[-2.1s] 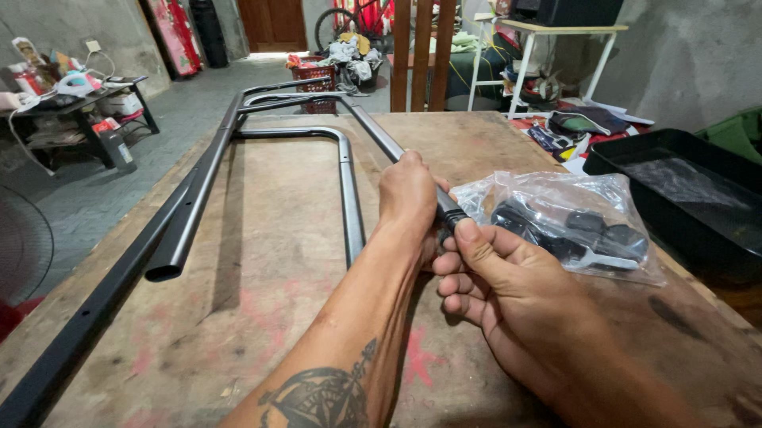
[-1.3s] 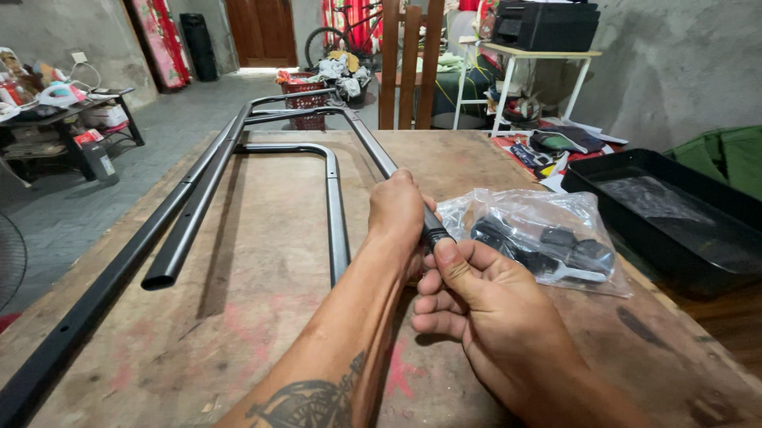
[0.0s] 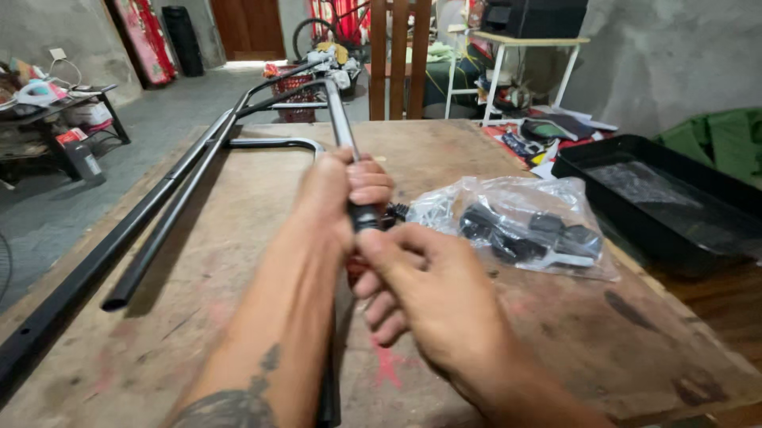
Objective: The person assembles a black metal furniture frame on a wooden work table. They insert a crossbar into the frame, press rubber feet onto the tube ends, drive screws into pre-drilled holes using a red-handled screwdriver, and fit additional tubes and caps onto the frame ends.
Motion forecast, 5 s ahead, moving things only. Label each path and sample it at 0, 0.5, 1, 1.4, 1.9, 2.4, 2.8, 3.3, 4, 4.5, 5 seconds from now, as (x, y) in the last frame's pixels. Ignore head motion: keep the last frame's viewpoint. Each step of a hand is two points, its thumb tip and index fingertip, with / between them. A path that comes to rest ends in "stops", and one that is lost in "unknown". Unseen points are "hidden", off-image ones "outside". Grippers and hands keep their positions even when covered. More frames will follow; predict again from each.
black metal U-shaped tube frame: (341, 119) (335, 138) (319, 142) (318, 143) (318, 143) (314, 143) (314, 145) (315, 144) (316, 146) (311, 147) (310, 143)
black ribbed end cap: (367, 222) (328, 251) (335, 252) (337, 254) (341, 254) (341, 256) (340, 255) (342, 257) (341, 245) (346, 253) (350, 253)
left hand: (356, 146)/(360, 154) (336, 163)/(341, 179) (328, 168)/(337, 181) (328, 171)/(338, 183) (327, 172)/(338, 186) (325, 172)/(338, 187) (326, 174)/(339, 186) (327, 173)/(340, 186) (328, 171)/(354, 184) (324, 177)/(346, 189) (322, 174)/(348, 188)
right hand: (371, 239)/(366, 265) (321, 264)/(329, 278) (334, 265)/(337, 281) (334, 266)/(337, 283) (338, 265)/(343, 280) (341, 267)/(339, 274) (341, 268)/(341, 260) (337, 273)/(340, 246) (343, 257)/(361, 270) (390, 210)/(392, 200) (391, 221)/(389, 205)

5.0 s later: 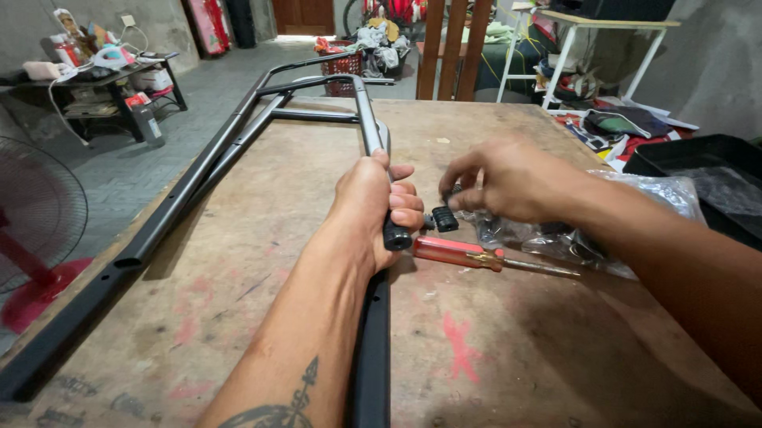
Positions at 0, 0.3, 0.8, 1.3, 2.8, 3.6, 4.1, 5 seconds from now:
black ribbed end cap: (399, 240) (399, 239) (397, 240) (396, 239) (397, 237) (400, 233) (396, 231) (415, 219)
black ribbed end cap: (451, 199) (472, 119) (503, 87) (440, 182) (497, 171) stops
left hand: (377, 154)/(403, 170) (379, 154)/(405, 168) (380, 155)/(406, 169) (380, 153)/(404, 167) (378, 151)/(402, 166) (383, 156)/(397, 172) (373, 160)/(391, 181) (414, 146)/(429, 142)
right hand: (448, 211)/(445, 193) (478, 113)/(463, 115) (520, 79)/(487, 81) (438, 205)/(430, 187) (467, 161)/(478, 152) (392, 251)/(392, 168) (391, 251)/(381, 187) (405, 234)/(413, 216)

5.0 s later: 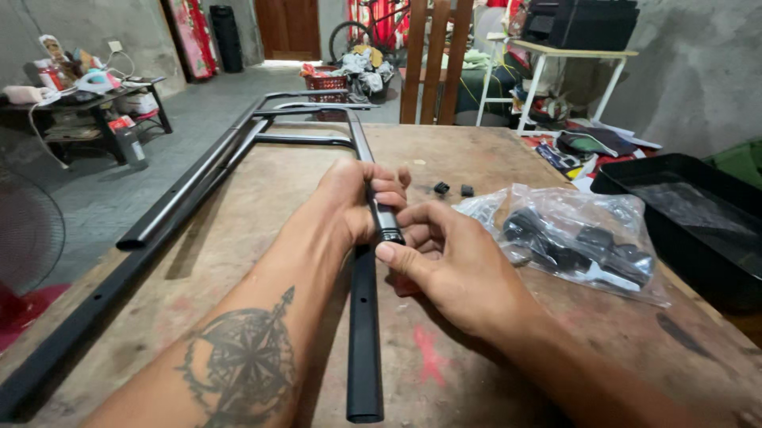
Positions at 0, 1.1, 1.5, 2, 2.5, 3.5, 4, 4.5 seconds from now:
black metal U-shaped tube frame: (361, 143) (363, 130) (361, 127) (363, 125) (373, 119) (357, 109) (374, 119) (360, 116)
black ribbed end cap: (391, 238) (430, 217) (430, 219) (430, 222) (431, 224) (430, 218) (426, 219) (428, 182)
left hand: (392, 169)/(406, 165) (394, 162)/(403, 161) (392, 162)/(403, 161) (399, 162)/(402, 163) (398, 150)/(407, 152) (386, 141)/(396, 143) (396, 149)/(406, 155) (389, 141)/(395, 148)
right hand: (381, 252)/(390, 235) (492, 175)/(443, 173) (493, 175)/(446, 174) (493, 170)/(445, 173) (503, 154)/(448, 167) (434, 214)/(414, 237) (427, 222)/(420, 250) (446, 203)/(418, 244)

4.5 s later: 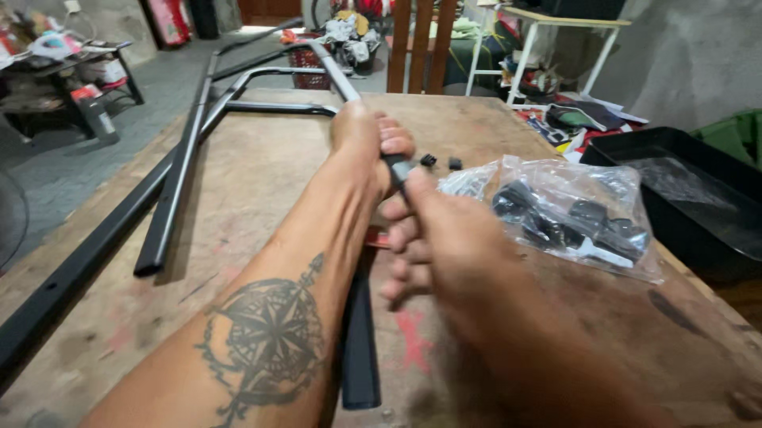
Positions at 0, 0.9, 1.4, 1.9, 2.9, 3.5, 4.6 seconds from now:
black metal U-shaped tube frame: (337, 77) (339, 73) (338, 45) (325, 12) (324, 19) (319, 23) (316, 27)
black ribbed end cap: (411, 153) (414, 97) outside outside outside outside outside
red-handled screwdriver: (379, 239) (452, 215) outside outside hidden outside hidden
left hand: (370, 108)/(376, 115) (360, 61)/(373, 61) outside outside outside outside outside
right hand: (430, 175)/(400, 220) (460, 226)/(461, 222) (572, 26)/(543, 35) outside outside outside outside

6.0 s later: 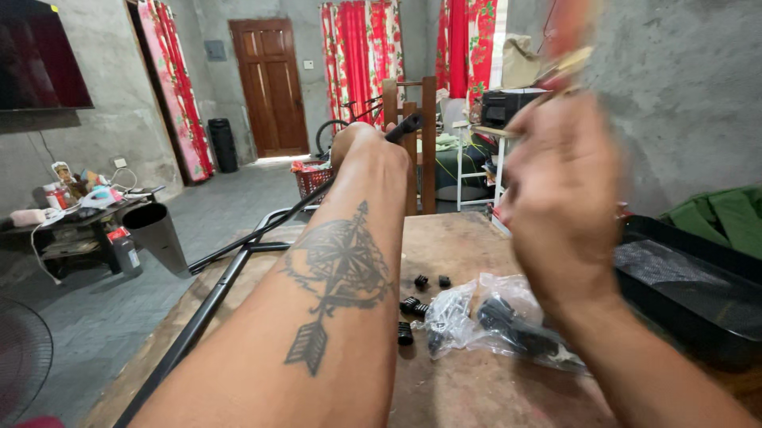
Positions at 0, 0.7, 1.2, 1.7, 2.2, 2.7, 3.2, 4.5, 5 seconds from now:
black metal U-shaped tube frame: (317, 194) (315, 195) (316, 197) (315, 200) (323, 176) (348, 122) (344, 141) (307, 198) (311, 204)
black ribbed end cap: (414, 121) (414, 129) (411, 137) (413, 138) (416, 179) (423, 258) (388, 309) hidden (411, 144)
red-handled screwdriver: (564, 65) (450, 168) (486, 119) (615, 88) (473, 216) (477, 273) (464, 296) (431, 179) (576, 38)
left hand: (359, 133)/(368, 129) (359, 134)/(368, 129) (359, 142)/(367, 138) (354, 140)/(361, 135) (361, 160)/(368, 156) (370, 158)/(391, 172) (364, 183)/(377, 206) (353, 112)/(363, 118) (358, 114)/(367, 119)
right hand: (537, 115)/(505, 131) (463, 174)/(450, 199) (496, 169)/(475, 196) (478, 91)/(456, 121) (470, 233)/(450, 251) (477, 292)/(455, 296) (461, 311)/(448, 332) (436, 205)/(433, 213) (545, 94)/(515, 121)

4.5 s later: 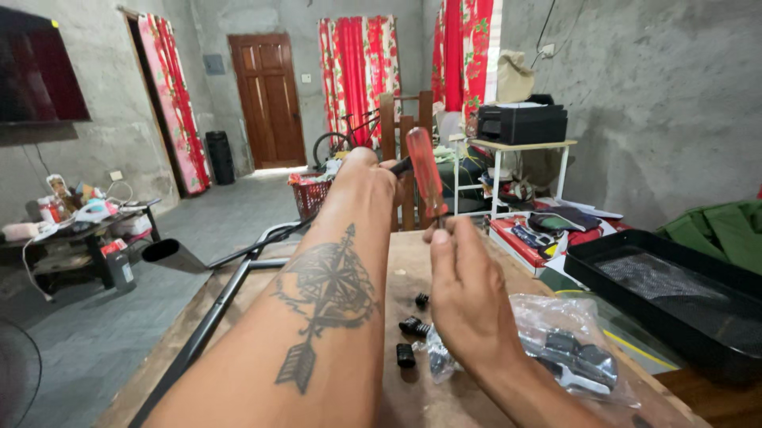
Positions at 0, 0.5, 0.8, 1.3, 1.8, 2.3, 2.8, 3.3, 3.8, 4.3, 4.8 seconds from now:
black metal U-shaped tube frame: (312, 218) (316, 224) (304, 227) (309, 224) (315, 230) (350, 172) (365, 230) (370, 270) (374, 272) (369, 271) (380, 276)
black ribbed end cap: hidden (415, 164) (413, 166) (409, 168) (406, 183) (425, 302) (417, 347) (421, 384) (440, 398) (434, 404) (442, 416)
red-handled screwdriver: (436, 204) (577, 78) (437, 200) (440, 198) (489, 198) (488, 332) (476, 364) (498, 368) (513, 367) (503, 369) (503, 396)
left hand: (358, 134)/(368, 140) (362, 136)/(371, 141) (364, 141)/(374, 146) (358, 151)/(368, 155) (348, 171)/(358, 175) (385, 201)/(388, 213) (391, 253)/(398, 267) (396, 295)/(406, 307) (413, 311)/(419, 327) (407, 321)/(404, 327) (388, 309)/(376, 312)
right hand: (442, 230)/(438, 237) (548, 130)/(519, 152) (429, 202)/(426, 219) (449, 211)/(440, 227) (471, 245)/(454, 263) (497, 353)/(499, 385) (495, 378)/(511, 413) (520, 390)/(541, 427) (535, 388)/(549, 424) (526, 391)/(538, 413) (521, 408)/outside

